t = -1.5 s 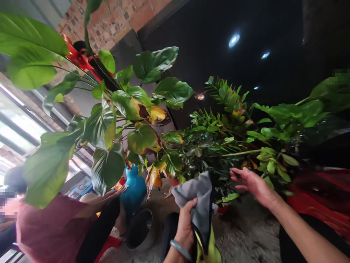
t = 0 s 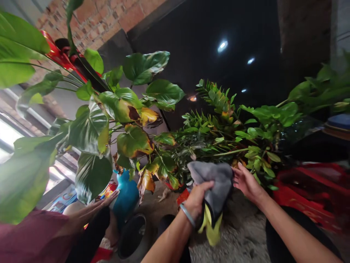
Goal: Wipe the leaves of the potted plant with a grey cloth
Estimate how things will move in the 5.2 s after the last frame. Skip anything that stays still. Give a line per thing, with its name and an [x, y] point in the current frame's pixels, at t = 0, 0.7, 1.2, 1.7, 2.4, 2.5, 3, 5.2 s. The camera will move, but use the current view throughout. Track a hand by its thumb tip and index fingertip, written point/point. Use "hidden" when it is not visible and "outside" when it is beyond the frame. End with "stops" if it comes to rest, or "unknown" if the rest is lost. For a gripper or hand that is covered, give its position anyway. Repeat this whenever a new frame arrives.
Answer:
grey and yellow cloth: [213, 188] [217, 180] [222, 202] [224, 226] [200, 178] [196, 165] [197, 155] [160, 179]
left hand: [214, 179]/[213, 177] [219, 174]/[213, 168] [227, 206]/[223, 193] [221, 223]/[211, 202] [200, 183]/[195, 175] [196, 168]/[192, 164] [197, 159]/[194, 155] [158, 171]/[158, 171]
right hand: [235, 165]/[226, 168] [238, 163]/[226, 165] [237, 164]/[227, 169] [236, 166]/[226, 169] [234, 166]/[224, 169] [235, 165]/[224, 169] [236, 166]/[226, 168] [231, 171]/[225, 171]

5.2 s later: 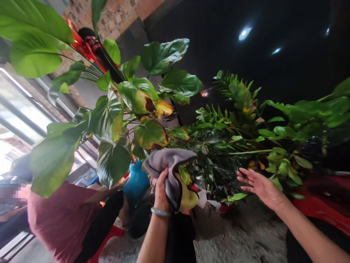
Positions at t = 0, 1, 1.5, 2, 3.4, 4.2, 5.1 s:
grey and yellow cloth: [172, 172] [193, 173] [215, 163] [227, 170] [215, 177] [221, 185] [200, 191]
left hand: [170, 164]/[170, 164] [193, 173]/[189, 170] [215, 162]/[208, 158] [228, 170]/[217, 163] [221, 178]/[215, 172] [217, 188]/[210, 177] [197, 194]/[193, 189]
right hand: [247, 172]/[240, 170] [247, 171]/[240, 168] [248, 167]/[237, 169] [253, 165]/[241, 168] [254, 168]/[245, 169] [253, 169]/[242, 168] [251, 171]/[240, 171]

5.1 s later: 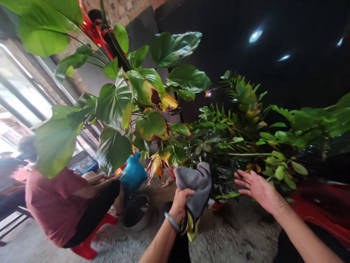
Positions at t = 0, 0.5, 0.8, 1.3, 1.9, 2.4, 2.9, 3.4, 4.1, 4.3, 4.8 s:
grey and yellow cloth: [197, 187] [182, 177] [175, 171] [198, 199] [217, 205] [210, 191] [209, 156] [206, 142] [229, 193] [236, 196] [255, 207]
left hand: [194, 190]/[190, 185] [186, 176]/[182, 173] [175, 177]/[172, 173] [193, 196]/[190, 192] [208, 203]/[205, 194] [208, 190]/[202, 181] [211, 159]/[209, 156] [210, 147]/[206, 144] [230, 189]/[224, 185] [241, 200]/[235, 195] [263, 217]/[253, 207]
right hand: [248, 172]/[238, 171] [246, 172]/[237, 171] [247, 172]/[238, 171] [247, 173]/[238, 171] [246, 172]/[238, 171] [245, 172]/[239, 170] [249, 170]/[241, 169] [250, 169]/[241, 170] [247, 182]/[239, 180] [242, 203]/[236, 197] [265, 219]/[253, 210]

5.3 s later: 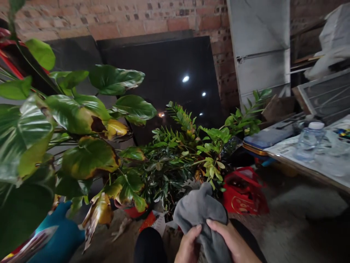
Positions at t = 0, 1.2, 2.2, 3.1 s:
grey and yellow cloth: [203, 218] [193, 218] [181, 206] [150, 189]
left hand: [200, 224]/[211, 226] [155, 199]/[155, 198] [155, 202]/[155, 197] unknown
right hand: [209, 220]/[205, 210] [188, 202]/[189, 202] [175, 194]/[177, 196] [148, 198]/[153, 191]

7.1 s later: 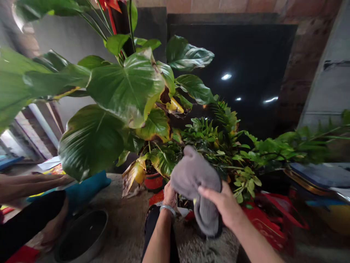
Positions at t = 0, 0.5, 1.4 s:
grey and yellow cloth: [198, 187] [221, 197] [218, 192]
right hand: [198, 188]/[202, 181] [221, 186]/[220, 185] [217, 178]/[219, 177]

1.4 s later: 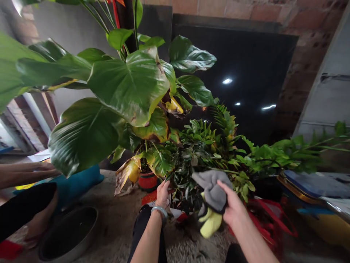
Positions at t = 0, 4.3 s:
grey and yellow cloth: [212, 194] [190, 204]
right hand: [212, 180]/[214, 180] [190, 201]/[190, 201]

